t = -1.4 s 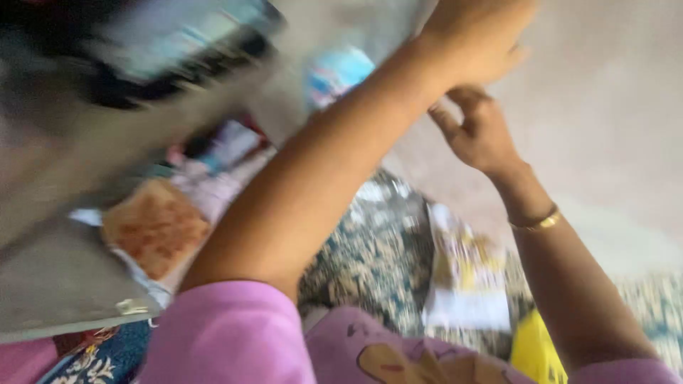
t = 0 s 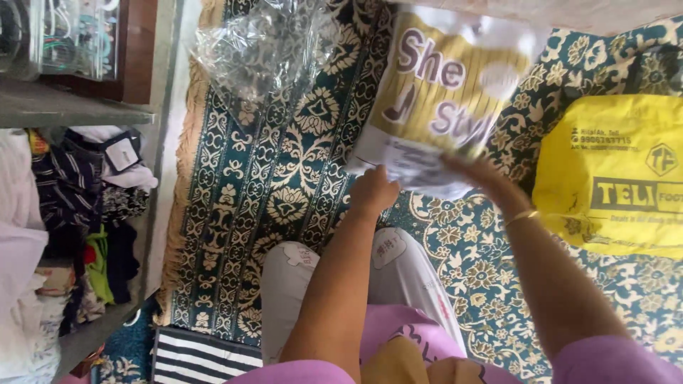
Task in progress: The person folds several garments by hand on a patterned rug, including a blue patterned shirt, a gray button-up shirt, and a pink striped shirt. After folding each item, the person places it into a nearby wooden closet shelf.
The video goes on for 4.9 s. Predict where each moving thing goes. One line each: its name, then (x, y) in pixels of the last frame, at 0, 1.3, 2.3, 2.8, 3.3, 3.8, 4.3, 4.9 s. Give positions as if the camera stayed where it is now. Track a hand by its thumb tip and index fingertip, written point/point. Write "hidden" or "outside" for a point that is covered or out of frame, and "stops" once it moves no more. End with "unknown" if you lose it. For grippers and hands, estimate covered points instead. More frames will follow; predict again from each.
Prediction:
white and gold printed shopping bag: (446, 96) (360, 180) (432, 286) (420, 243) (418, 255) (409, 219) (424, 240) (423, 255)
left hand: (397, 184)/(385, 176) (414, 168)/(404, 156) (430, 311)/(424, 293) (426, 244)/(407, 209) (442, 295)/(445, 241) (393, 229)/(399, 203) (420, 353)/(400, 304) (348, 316)/(351, 305)
right hand: (446, 157)/(448, 161) (404, 279)/(400, 236) (475, 325)/(462, 313) (478, 340)/(462, 324) (478, 345)/(459, 325) (476, 333)/(462, 322) (505, 298)/(496, 299) (534, 241)/(509, 226)

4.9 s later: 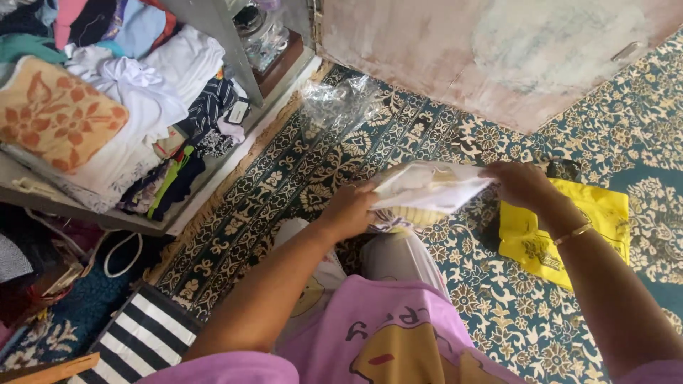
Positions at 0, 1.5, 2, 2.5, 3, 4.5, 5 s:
white and gold printed shopping bag: (425, 194) (392, 202) (396, 196) outside hidden hidden hidden
left hand: (372, 208)/(375, 202) (391, 224)/(398, 194) (386, 192)/(382, 182) outside unknown
right hand: (494, 186)/(479, 177) (432, 207)/(426, 217) (451, 180)/(440, 190) outside unknown

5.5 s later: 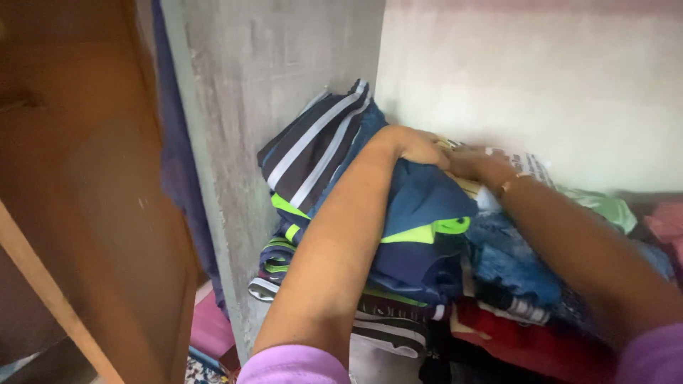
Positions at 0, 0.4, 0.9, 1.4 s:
white and gold printed shopping bag: (493, 165) (473, 179) (484, 157) (519, 200)
left hand: (444, 167)/(437, 155) (444, 173)/(433, 157) (468, 173)/(451, 137) outside
right hand: (457, 145)/(459, 141) (428, 159)/(423, 152) (487, 147)/(490, 107) (605, 327)/(636, 282)

